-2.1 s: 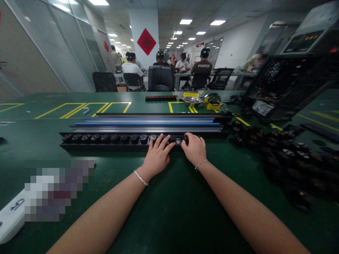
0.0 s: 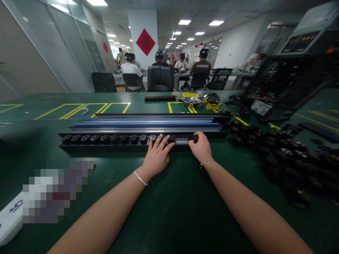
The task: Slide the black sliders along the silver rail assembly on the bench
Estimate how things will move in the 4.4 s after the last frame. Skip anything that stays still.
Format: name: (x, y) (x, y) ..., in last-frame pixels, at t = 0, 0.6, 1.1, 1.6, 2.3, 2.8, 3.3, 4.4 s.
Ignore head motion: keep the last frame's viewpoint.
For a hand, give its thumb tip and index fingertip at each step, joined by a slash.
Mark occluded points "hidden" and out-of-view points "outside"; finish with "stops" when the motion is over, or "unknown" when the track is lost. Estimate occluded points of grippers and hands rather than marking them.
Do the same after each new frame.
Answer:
black slider: (195, 138) (198, 138) (201, 138) (246, 141) hidden hidden hidden hidden
right hand: (193, 141)/(193, 135) (195, 141)/(196, 134) (198, 141)/(199, 134) (241, 142)/(243, 140) (238, 142)/(240, 135) (171, 141)/(171, 136) (170, 140)/(172, 138) (175, 140)/(177, 140)

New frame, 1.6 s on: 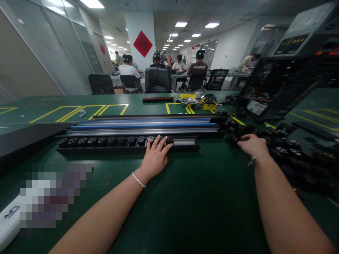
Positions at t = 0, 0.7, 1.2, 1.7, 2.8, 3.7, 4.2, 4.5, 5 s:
black slider: (169, 140) (169, 140) (171, 140) (172, 141) (175, 140) (179, 140) (181, 140) (182, 139) (184, 140)
left hand: (165, 156)/(173, 145) (164, 155)/(168, 144) (165, 155)/(169, 144) (163, 154)/(166, 146) stops
right hand: (238, 142)/(240, 139) (234, 142)/(236, 135) (168, 142)/(169, 137) (168, 141)/(170, 139) (173, 141)/(175, 141) (178, 141)/(178, 140) (179, 141)/(180, 139) (181, 141)/(182, 140) (182, 142)/(183, 136)

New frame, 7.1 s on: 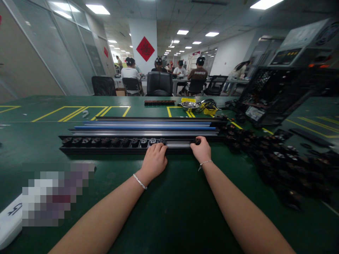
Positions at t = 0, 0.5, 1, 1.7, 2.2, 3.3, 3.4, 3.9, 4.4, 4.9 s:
black slider: (198, 141) (200, 141) (205, 142) (240, 149) hidden hidden hidden hidden hidden hidden
black slider: (162, 141) (162, 141) (162, 141) (162, 141) (162, 141) (162, 141) (162, 141) (167, 141) stops
right hand: (193, 144)/(196, 139) (195, 144)/(196, 139) (202, 145)/(204, 140) (238, 154)/(238, 153) (187, 145)/(186, 137) (180, 149)/(181, 142) (180, 149)/(181, 144) (180, 149)/(182, 146) (180, 146)/(183, 145) (177, 139)/(178, 137)

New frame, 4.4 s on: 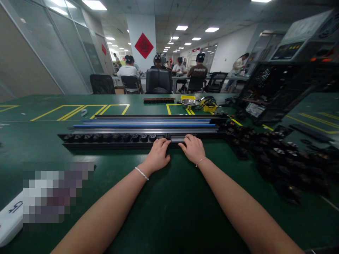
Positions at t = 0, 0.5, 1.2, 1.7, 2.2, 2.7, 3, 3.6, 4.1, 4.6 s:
black slider: (167, 138) (169, 137) (172, 137) (175, 137) (177, 136) (181, 136) (182, 136) (186, 136) (186, 136) (188, 136)
right hand: (179, 144)/(183, 142) (176, 136)/(178, 134) (169, 137)/(170, 136) (172, 137)/(173, 136) (174, 136)/(176, 135) (179, 136)/(180, 136) (179, 137)/(182, 135) (182, 137)/(185, 135) stops

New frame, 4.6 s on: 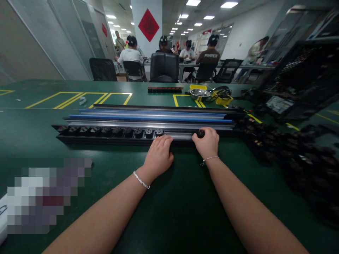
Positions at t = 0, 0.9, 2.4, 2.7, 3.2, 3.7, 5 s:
black slider: (201, 133) (206, 133) (227, 134) (240, 138) hidden hidden hidden
left hand: (170, 152)/(175, 140) (170, 152)/(174, 139) (169, 152)/(174, 139) (170, 152)/(174, 139) (169, 151)/(174, 139) (168, 150)/(168, 136) (168, 151)/(169, 137)
right hand: (196, 134)/(199, 131) (202, 135)/(204, 128) (223, 136)/(227, 131) (236, 142)/(239, 136) (196, 135)/(195, 126) (195, 135)/(192, 129) unknown

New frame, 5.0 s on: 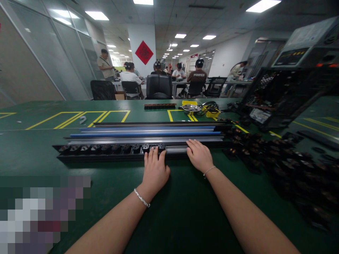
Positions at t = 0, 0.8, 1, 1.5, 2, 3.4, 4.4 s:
black slider: (162, 147) (167, 147) (167, 147) (170, 147) (171, 148) (178, 146) (185, 146)

